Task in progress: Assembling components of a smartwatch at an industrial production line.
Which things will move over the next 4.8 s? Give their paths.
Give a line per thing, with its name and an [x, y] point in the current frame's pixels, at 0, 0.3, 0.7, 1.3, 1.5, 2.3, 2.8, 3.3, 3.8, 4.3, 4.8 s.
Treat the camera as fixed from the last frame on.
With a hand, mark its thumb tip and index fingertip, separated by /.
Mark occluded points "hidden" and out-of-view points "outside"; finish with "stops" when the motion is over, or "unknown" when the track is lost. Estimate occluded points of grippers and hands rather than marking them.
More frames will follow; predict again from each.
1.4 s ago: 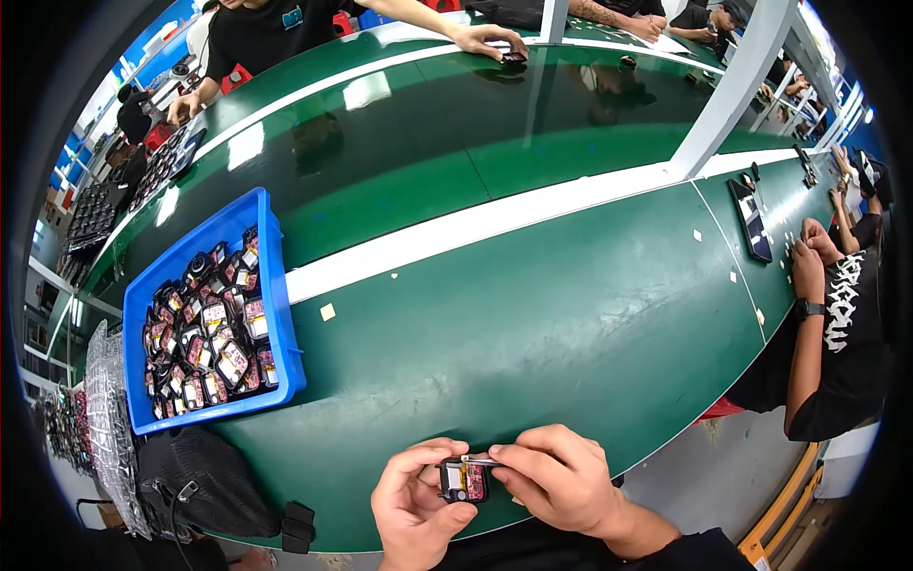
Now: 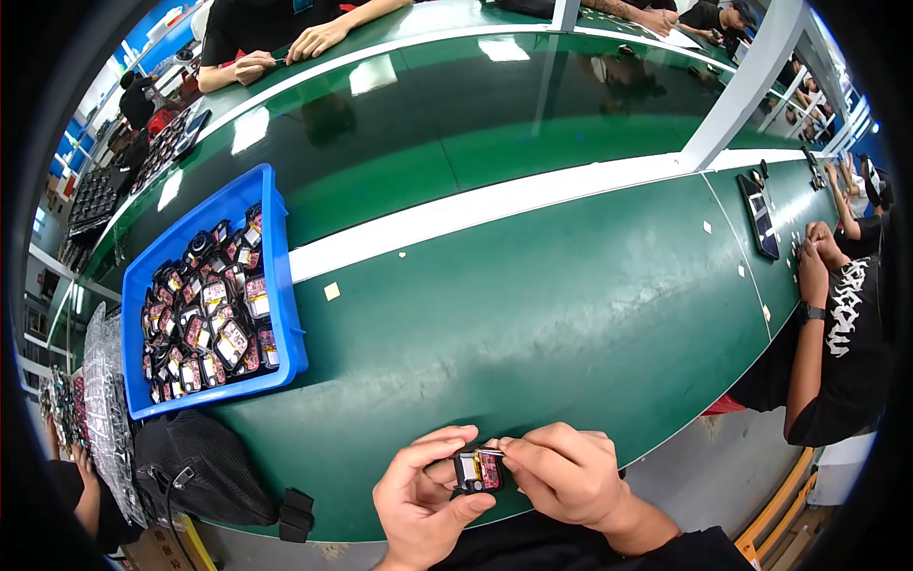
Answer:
small black smartwatch body with exposed circuit board: [479, 471] [481, 474] [483, 470] [483, 472] [479, 471] [359, 447] [274, 372] [230, 321] [195, 292] hidden hidden
metal tweezers: [495, 453] [500, 454] [499, 451] [500, 453] [497, 452] [524, 446] [516, 449] [510, 450] [501, 450] [504, 442] [505, 431]
left hand: [490, 502]/[459, 438] [495, 502]/[460, 436] [497, 499]/[463, 437] [494, 498]/[463, 434] [491, 500]/[460, 434] [388, 482]/[325, 419] [263, 373]/[248, 362] [249, 323]/[234, 306] [208, 288]/[195, 292] [134, 501]/[182, 295] unknown
right hand: [511, 456]/[509, 447] [510, 456]/[513, 443] [510, 458]/[513, 445] [514, 456]/[517, 445] [513, 455]/[513, 445] [520, 448]/[526, 437] [517, 452]/[520, 441] [514, 452]/[514, 441] [509, 453]/[503, 438] [513, 431]/[510, 420] [514, 437]/[509, 426]

